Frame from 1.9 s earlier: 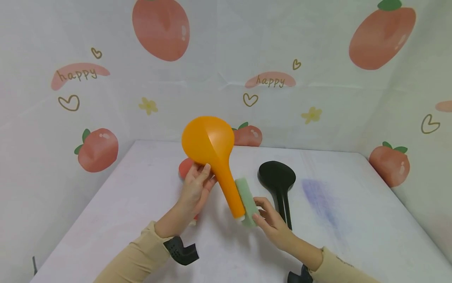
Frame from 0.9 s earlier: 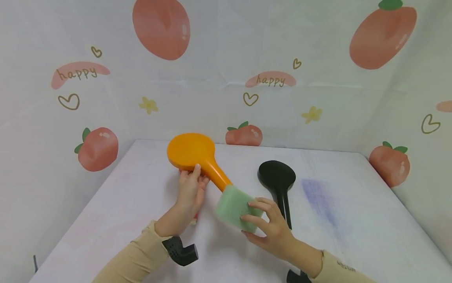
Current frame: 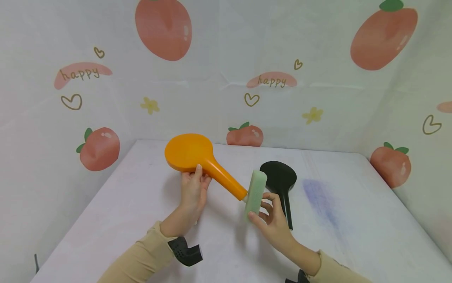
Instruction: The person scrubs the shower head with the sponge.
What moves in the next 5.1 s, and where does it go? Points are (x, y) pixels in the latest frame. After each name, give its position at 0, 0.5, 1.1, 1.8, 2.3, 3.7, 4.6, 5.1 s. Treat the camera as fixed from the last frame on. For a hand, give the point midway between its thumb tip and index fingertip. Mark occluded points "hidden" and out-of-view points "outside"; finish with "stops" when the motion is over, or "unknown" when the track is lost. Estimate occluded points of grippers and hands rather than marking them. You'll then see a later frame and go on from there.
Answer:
orange shower head: (206, 164) (208, 163) (230, 173) (240, 183) (239, 182) stops
green sponge: (256, 194) (261, 184) (274, 175) (277, 178) (275, 179) (277, 179) (297, 171) (306, 173)
left hand: (195, 161) (198, 162) (221, 173) (231, 177) (231, 177) (229, 181) (259, 186) (274, 199)
right hand: (254, 208) (263, 194) (277, 182) (281, 182) (279, 184) (280, 184) (301, 175) (311, 176)

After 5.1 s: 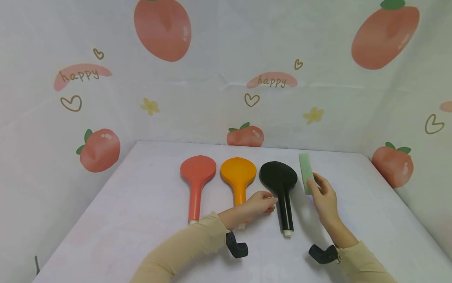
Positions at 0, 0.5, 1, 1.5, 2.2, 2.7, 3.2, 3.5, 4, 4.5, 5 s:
black shower head: (281, 189) (281, 189) (278, 188) (272, 177) (252, 174) (245, 156) (245, 162) (240, 188) stops
green sponge: (307, 174) (309, 176) (310, 176) (309, 170) (287, 161) (243, 180) (240, 185) (253, 174) (268, 159) (257, 169) (267, 157)
left hand: (274, 200) (280, 200) (277, 199) (271, 191) (250, 194) (242, 201) (242, 204) stops
right hand: (312, 176) (315, 178) (316, 179) (313, 175) (290, 168) (248, 196) (245, 203) (255, 190) (268, 174) (258, 185) (267, 171)

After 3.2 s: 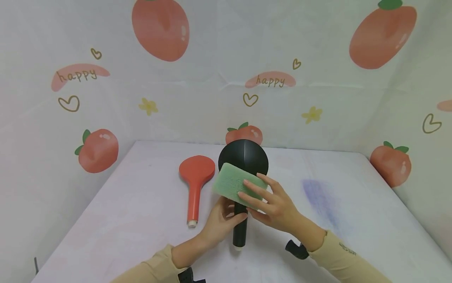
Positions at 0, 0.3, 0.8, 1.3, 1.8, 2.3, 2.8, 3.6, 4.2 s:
black shower head: (243, 162) (239, 188) (240, 184) (240, 185) (241, 185) (243, 187) (244, 188) (247, 192) (251, 164)
green sponge: (239, 185) (251, 174) (267, 159) (255, 169) (266, 157) (263, 155) (261, 152) (251, 152) (235, 182)
right hand: (243, 203) (254, 190) (267, 173) (257, 184) (266, 171) (265, 168) (262, 163) (250, 165) (238, 196)

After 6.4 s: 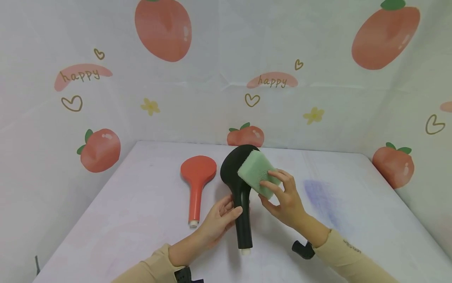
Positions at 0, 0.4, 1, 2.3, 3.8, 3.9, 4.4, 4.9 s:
green sponge: (259, 174) (271, 161) (264, 171) (275, 156) (280, 153) (280, 153) (274, 148) (277, 151)
left hand: (240, 203) (243, 205) (242, 205) (238, 204) (234, 201) (233, 201) (232, 201) (227, 199)
right hand: (260, 190) (271, 174) (265, 186) (279, 164) (289, 153) (289, 152) (283, 150) (284, 152)

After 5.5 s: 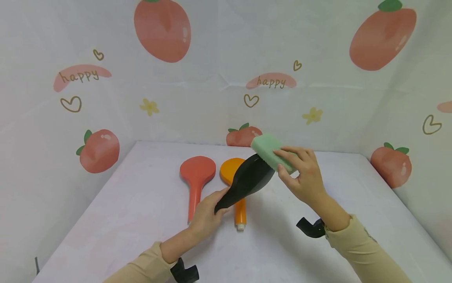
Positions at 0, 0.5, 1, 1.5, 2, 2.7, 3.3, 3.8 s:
black shower head: (244, 184) (245, 187) (244, 188) (237, 196) (258, 171) (232, 178) (237, 177) (238, 190)
green sponge: (273, 154) (260, 160) (258, 162) (247, 173) (240, 180) (255, 179) (264, 174) (255, 179)
left hand: (227, 200) (229, 201) (229, 201) (230, 202) (230, 206) (227, 193) (234, 197) (244, 210)
right hand: (276, 160) (260, 171) (256, 176) (244, 188) (238, 196) (259, 194) (265, 190) (257, 195)

